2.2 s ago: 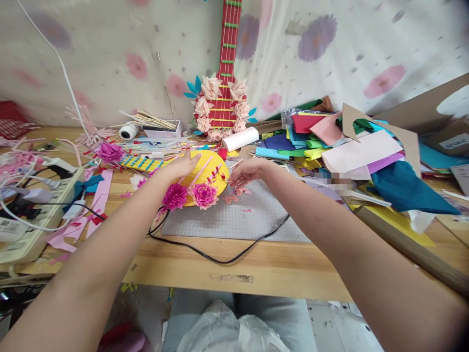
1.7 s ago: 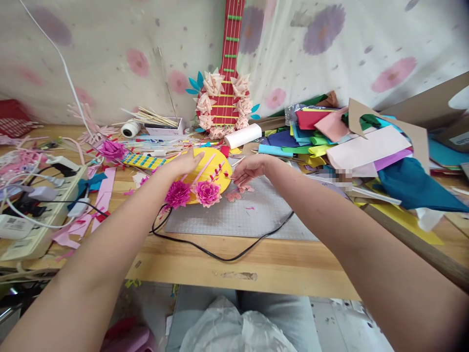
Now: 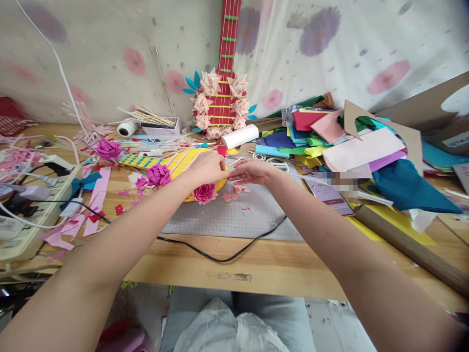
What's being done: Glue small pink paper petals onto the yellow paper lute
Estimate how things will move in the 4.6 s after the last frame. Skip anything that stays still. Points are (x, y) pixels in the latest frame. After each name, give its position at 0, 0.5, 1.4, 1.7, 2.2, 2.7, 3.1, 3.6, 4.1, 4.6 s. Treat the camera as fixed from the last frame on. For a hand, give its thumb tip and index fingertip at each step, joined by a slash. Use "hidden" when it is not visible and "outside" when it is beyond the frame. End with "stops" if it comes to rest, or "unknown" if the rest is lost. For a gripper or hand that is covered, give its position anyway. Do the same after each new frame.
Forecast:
left hand: (228, 171)/(223, 172) (223, 170)/(221, 171) (218, 153)/(212, 157) (209, 149)/(206, 152) (221, 172)/(220, 171) (221, 170)/(222, 170) (223, 169)/(221, 169) (213, 160)/(212, 161) (225, 169)/(222, 170) (222, 168)/(220, 171)
right hand: (231, 173)/(233, 167) (232, 178)/(232, 178) (225, 175)/(225, 176) stops

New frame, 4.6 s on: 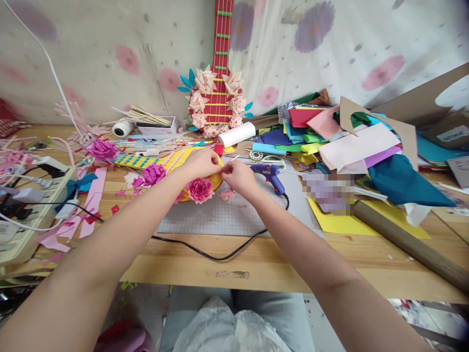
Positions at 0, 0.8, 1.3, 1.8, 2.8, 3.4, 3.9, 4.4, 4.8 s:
left hand: (219, 167)/(216, 169) (213, 157)/(210, 161) (255, 185)/(255, 190) (237, 195)/(238, 197) (245, 195)/(249, 182) (241, 193)/(244, 183) (241, 193)/(245, 184) (244, 192)/(248, 185) (244, 189)/(242, 182)
right hand: (224, 174)/(221, 174) (222, 174)/(223, 173) (250, 184)/(247, 184) (247, 189)/(245, 183) (247, 190)/(252, 185) (252, 187)/(253, 182) (250, 187)/(253, 179) (251, 193)/(248, 181) (274, 197)/(279, 198)

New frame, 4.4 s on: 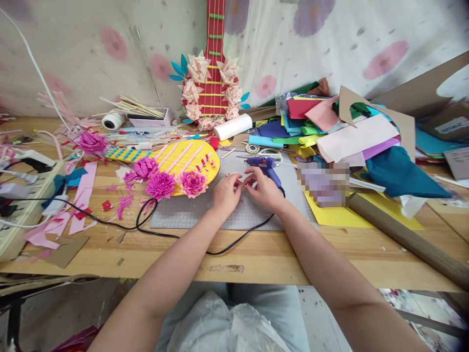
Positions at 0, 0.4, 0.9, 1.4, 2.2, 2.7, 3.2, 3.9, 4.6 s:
blue hot glue gun: (265, 164) (265, 164) (269, 161) (265, 176) (264, 176) (264, 177) (274, 167) (270, 165) (270, 165)
small pink paper petal: (241, 182) (237, 182) (235, 183) (233, 177) (233, 178) (233, 178) (237, 179) (200, 145) (200, 161)
left hand: (240, 186)/(244, 178) (239, 183)/(238, 176) (237, 180)/(232, 174) (232, 175)/(226, 170) (231, 176)/(226, 171) (233, 175)/(226, 171) (238, 177)/(230, 172) (201, 147)/(189, 144) (200, 164)/(193, 162)
right hand: (246, 187)/(243, 174) (270, 191)/(274, 191) (260, 171)/(264, 173) (257, 182)/(260, 185) (255, 183)/(257, 183) (255, 185)/(256, 183) (264, 171)/(267, 174) (261, 191)/(276, 190) (217, 162)/(221, 155)

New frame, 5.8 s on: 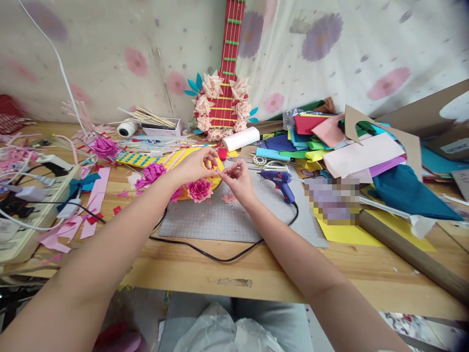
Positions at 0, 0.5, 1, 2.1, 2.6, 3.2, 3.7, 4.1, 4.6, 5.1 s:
left hand: (218, 174)/(218, 159) (213, 174)/(218, 163) (214, 172)/(215, 166) (213, 172)/(216, 162) (215, 171)/(219, 161) (215, 171)/(219, 159) (242, 173)/(250, 170) (237, 193)/(241, 190) (231, 187)/(235, 183) (234, 190)/(236, 184)
right hand: (220, 173)/(234, 169) (223, 176)/(232, 170) (226, 175)/(233, 170) (219, 174)/(225, 165) (217, 172)/(226, 165) (219, 172)/(229, 165) (250, 188)/(248, 191) (252, 189)/(250, 191) (248, 189)/(245, 189) (243, 188)/(241, 187)

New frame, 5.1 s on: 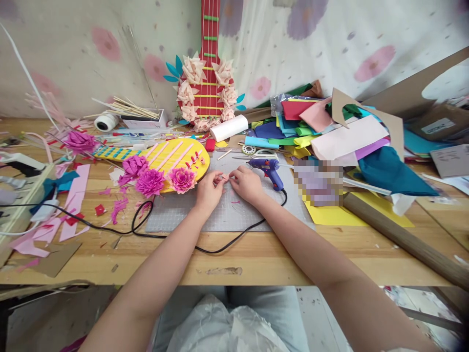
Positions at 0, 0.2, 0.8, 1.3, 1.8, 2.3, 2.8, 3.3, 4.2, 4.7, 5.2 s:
blue hot glue gun: (267, 167) (267, 167) (267, 167) (267, 167) (267, 167) (267, 167) (269, 164) (258, 176) (258, 177) (259, 174) (268, 163)
left hand: (223, 181)/(224, 175) (221, 179)/(224, 174) (229, 180)/(230, 178) (227, 177)/(228, 175) (236, 182)/(232, 178) (231, 176)/(227, 177) (227, 178)/(221, 175) (228, 178)/(221, 175) (230, 177)/(222, 176) (231, 178)/(223, 177) (228, 172)/(223, 165)
right hand: (232, 178)/(230, 178) (233, 178)/(230, 179) (233, 179)/(233, 179) (235, 177)/(234, 177) (233, 181)/(231, 179) (271, 182)/(283, 183) (260, 172)/(262, 177) (249, 183)/(257, 189) (249, 183)/(257, 189) (251, 180)/(260, 188) (259, 167)/(261, 171)

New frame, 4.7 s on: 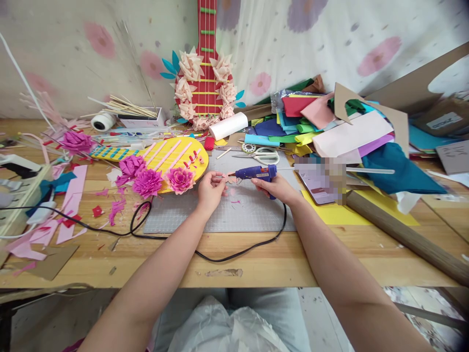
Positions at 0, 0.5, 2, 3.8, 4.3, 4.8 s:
blue hot glue gun: (259, 173) (268, 161) (265, 164) stops
small pink paper petal: (226, 178) (223, 169) (196, 157) (201, 159) hidden hidden
left hand: (230, 177)/(223, 176) (227, 172)/(222, 164) (194, 160)/(192, 145) (199, 155)/(194, 143) (193, 158)/(197, 139) (196, 158)/(198, 136)
right hand: (250, 179)/(260, 187) (259, 165)/(261, 170) (200, 161)/(205, 146) (204, 161)/(209, 148) (205, 162)/(208, 147) (209, 160)/(212, 150)

